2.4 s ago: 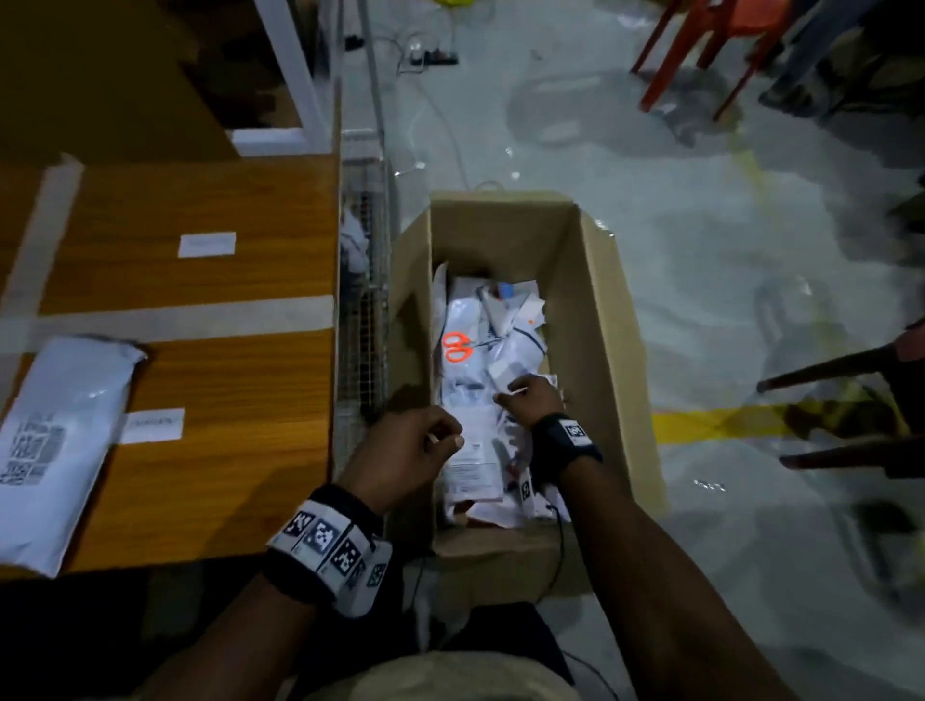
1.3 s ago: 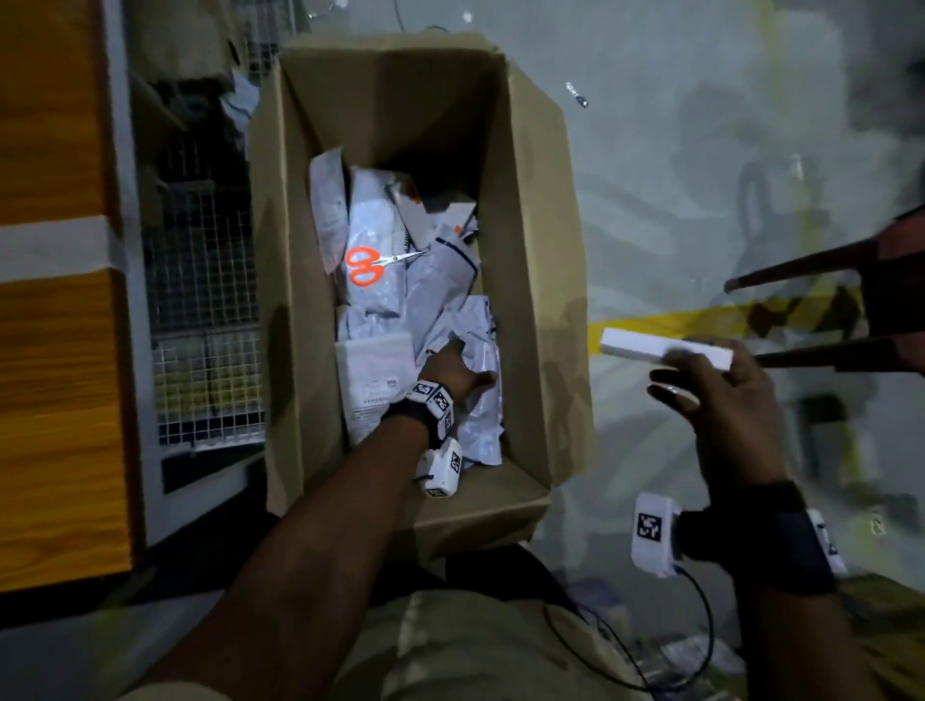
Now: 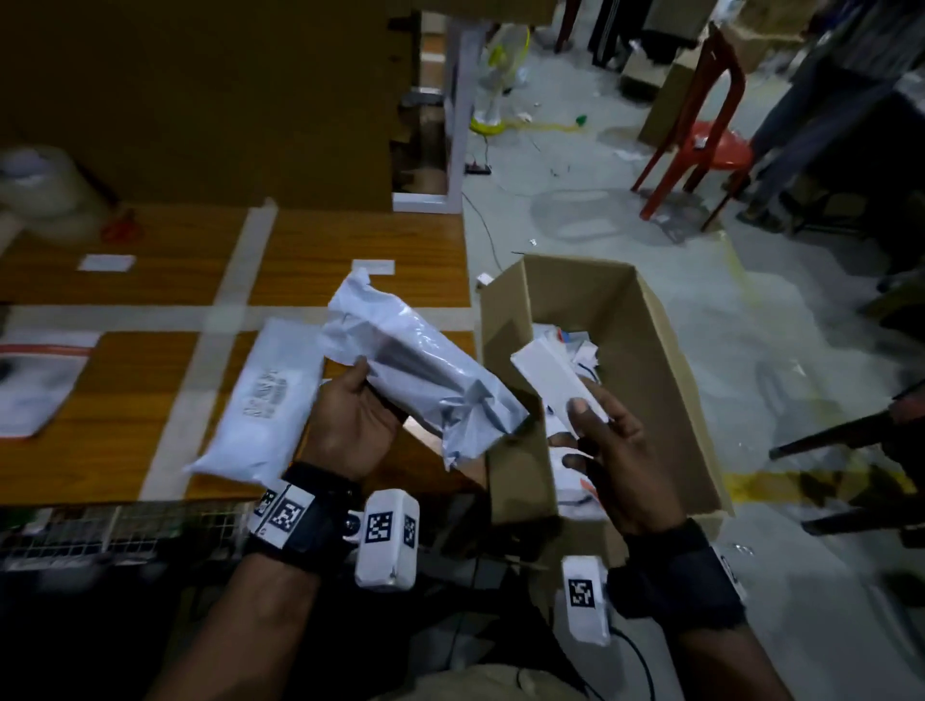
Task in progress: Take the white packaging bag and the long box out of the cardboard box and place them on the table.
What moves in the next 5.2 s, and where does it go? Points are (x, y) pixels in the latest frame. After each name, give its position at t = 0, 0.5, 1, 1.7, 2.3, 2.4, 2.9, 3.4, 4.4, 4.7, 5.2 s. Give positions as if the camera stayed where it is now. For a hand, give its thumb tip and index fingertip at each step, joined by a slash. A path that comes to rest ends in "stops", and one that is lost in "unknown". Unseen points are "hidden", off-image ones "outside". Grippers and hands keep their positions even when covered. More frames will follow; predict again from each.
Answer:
long white box: (558, 384) (383, 352) (288, 290) (179, 368) (47, 261) (73, 232) (159, 212) (160, 215) stops
torn white packaging bag: (419, 369) (226, 393) (209, 365) (16, 348) outside outside outside outside (144, 316) (250, 344) (280, 306)
left hand: (367, 356)/(399, 342) (156, 383)/(214, 366) (143, 344)/(194, 340) outside outside outside outside outside (62, 297)/(146, 319) (224, 327)/(247, 310) (254, 268)/(272, 259)
right hand: (572, 405)/(565, 381) (373, 391)/(403, 346) (275, 305)/(308, 295) (139, 391)/(174, 399) outside/(40, 276) (29, 238)/(73, 241) (111, 232)/(165, 217) outside (100, 368)/(111, 371) (240, 409)/(246, 410) (281, 316)/(289, 316)

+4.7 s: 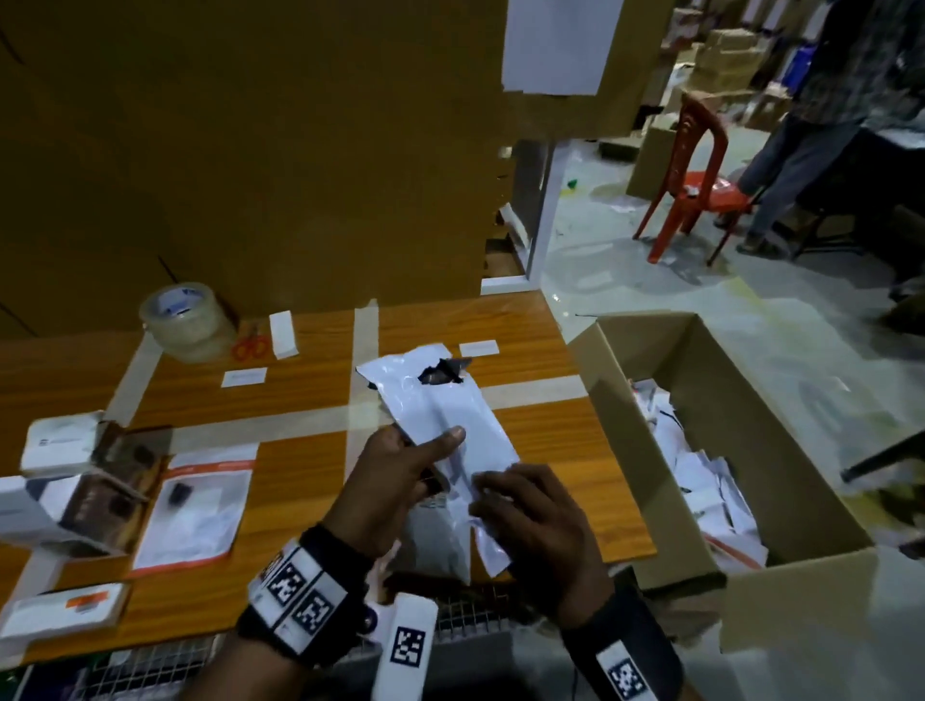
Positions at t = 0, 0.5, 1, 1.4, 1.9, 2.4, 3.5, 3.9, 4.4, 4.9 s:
torn white packaging bag: (451, 441) (456, 400) (410, 339) (414, 348) stops
orange-striped pouch: hidden hidden hidden hidden hidden (735, 462) (741, 416) (678, 430) (681, 433) (692, 413)
white bag with torn label: hidden hidden hidden hidden hidden (694, 430) (694, 430) (694, 430) (681, 436) (755, 401)
left hand: (459, 430)/(462, 411) (453, 373)/(456, 361) (351, 373)/(338, 363) (377, 371)/(370, 363) (546, 358)/(538, 342) (710, 450)/(685, 444) (719, 419)/(714, 425) (663, 426)/(650, 422) (667, 433)/(655, 426) (675, 413)/(660, 406)
right hand: (478, 505)/(479, 505) (485, 412)/(481, 410) (413, 343)/(432, 342) (417, 363)/(435, 352) (614, 359)/(611, 362) (682, 453)/(690, 465) (764, 435)/(757, 430) (681, 464)/(684, 460) (668, 465)/(677, 470) (786, 399)/(745, 404)

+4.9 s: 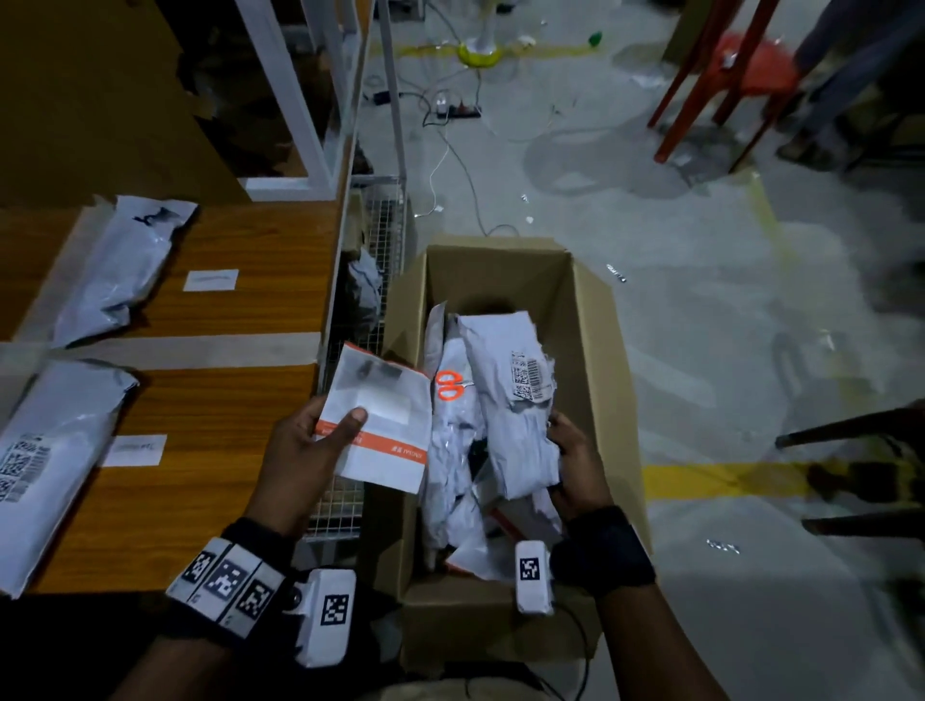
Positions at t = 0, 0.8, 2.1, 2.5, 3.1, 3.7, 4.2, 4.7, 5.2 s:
orange-striped pouch: (376, 419) (35, 355) outside outside outside stops
white bag with torn label: (515, 402) (217, 291) (209, 271) stops
left hand: (361, 414)/(361, 399) outside outside outside outside outside (22, 697)/(59, 662) (333, 535)/(348, 520) (408, 469)/(416, 456)
right hand: (539, 410)/(515, 400) (211, 291)/(215, 291) outside outside outside outside (225, 629)/(249, 601) (441, 529)/(455, 536) (489, 479)/(498, 482)

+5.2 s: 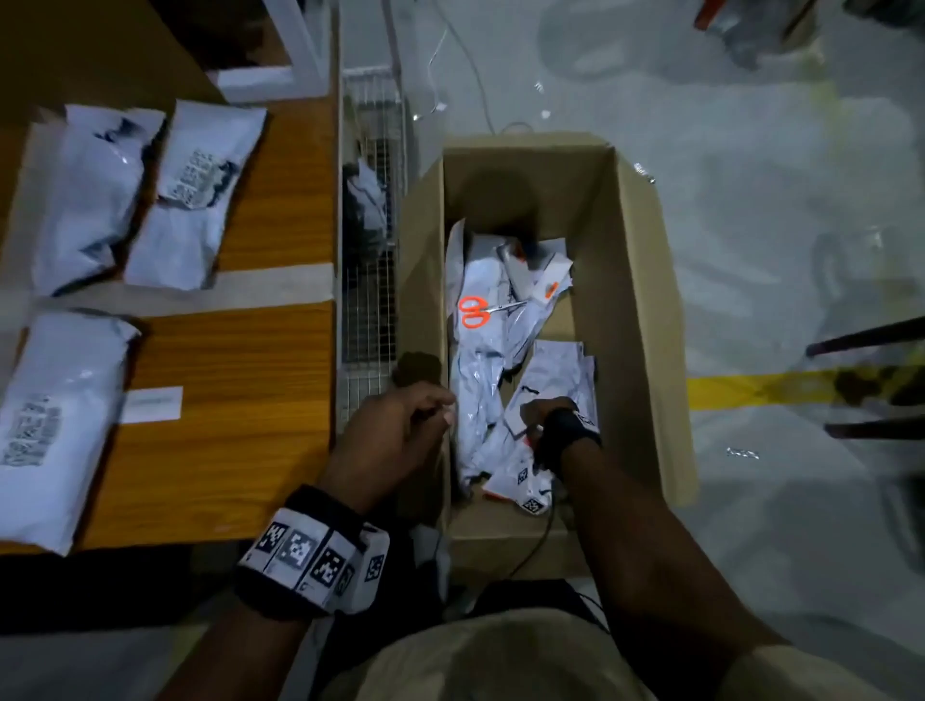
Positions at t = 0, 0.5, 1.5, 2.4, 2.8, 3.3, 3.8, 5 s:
long white box: (517, 412) (520, 404) (438, 378) (437, 364) (139, 435) outside outside outside
white bag with barcode label: (554, 373) (554, 373) (550, 368) (593, 326) (438, 399) (118, 440) (277, 204) (256, 180)
left hand: (449, 413)/(456, 398) (493, 415)/(495, 405) (433, 377)/(434, 384) (402, 397)/(406, 385) (109, 473)/(120, 426) outside outside outside
right hand: (524, 410)/(532, 411) (526, 376)/(538, 383) (537, 401)/(563, 389) (580, 370)/(580, 339) (468, 376)/(461, 352) (97, 460)/(162, 427) (274, 189)/(315, 158) outside

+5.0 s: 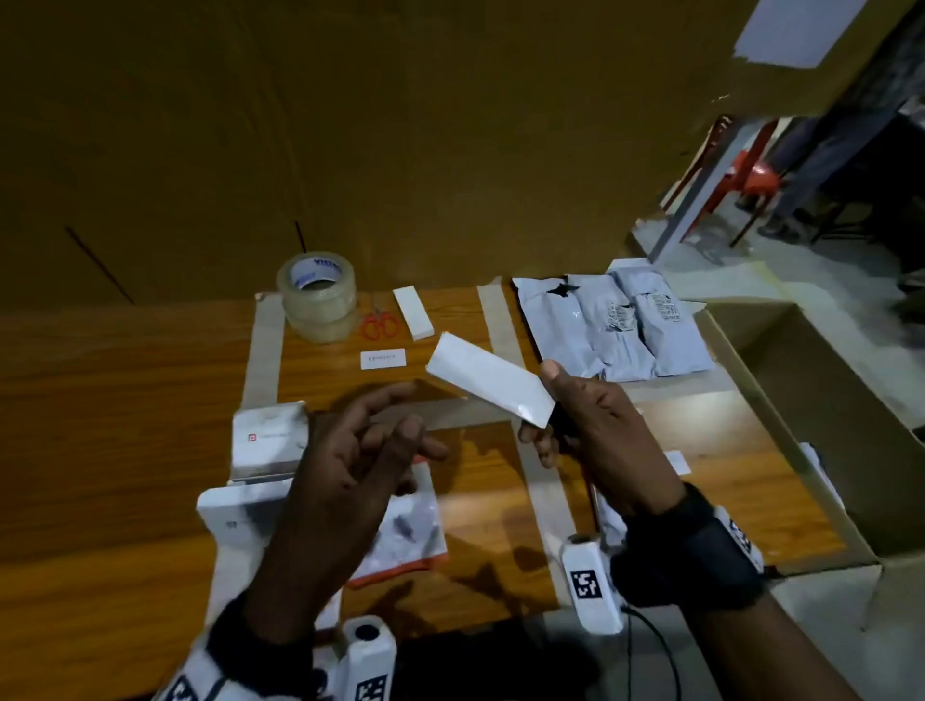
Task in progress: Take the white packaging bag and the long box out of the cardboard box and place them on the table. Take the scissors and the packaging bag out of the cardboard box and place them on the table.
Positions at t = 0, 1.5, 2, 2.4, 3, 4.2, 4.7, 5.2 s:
long white box: (490, 379) (415, 308) stops
orange-handled scissors: (706, 417) (706, 417) (706, 417) (706, 417) (706, 417) (768, 377) outside (880, 370)
orange-striped pouch: (822, 514) (822, 514) (822, 514) (822, 514) (822, 514) (822, 514) (819, 518) (879, 406)
left hand: (415, 413)/(412, 385) (209, 353)/(216, 344) (544, 469)/(544, 454) (830, 516)/(818, 508) (917, 464)/(909, 460) (841, 443)/(833, 448) (798, 509)/(763, 498) (841, 413)/(835, 411)
right hand: (550, 371)/(516, 401) (411, 352)/(433, 335) (572, 486)/(573, 469) (884, 522)/(871, 505) outside (796, 394)/(804, 394) outside (924, 401)/(914, 396)

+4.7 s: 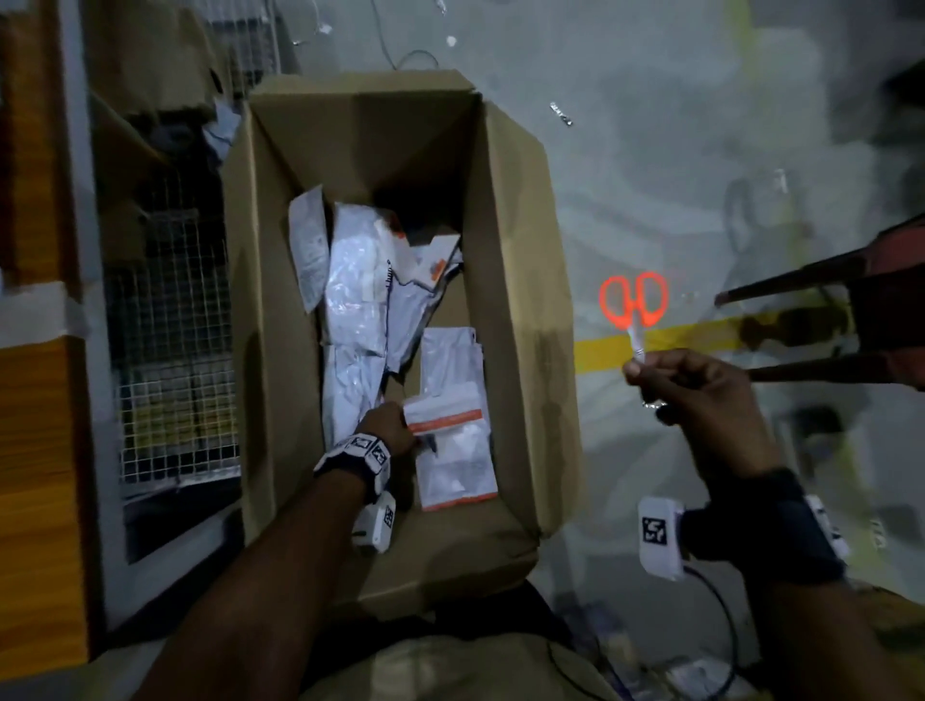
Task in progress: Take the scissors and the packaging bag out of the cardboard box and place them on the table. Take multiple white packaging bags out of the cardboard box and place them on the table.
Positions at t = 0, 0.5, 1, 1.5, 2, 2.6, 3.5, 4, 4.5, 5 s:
orange-handled scissors: (634, 318) (442, 281) outside outside outside stops
orange-striped pouch: (451, 447) (302, 391) hidden hidden hidden hidden hidden outside hidden hidden
left hand: (424, 437)/(406, 412) (286, 382)/(288, 373) unknown
right hand: (632, 367)/(636, 370) (450, 362)/(453, 346) outside outside outside outside outside outside outside outside

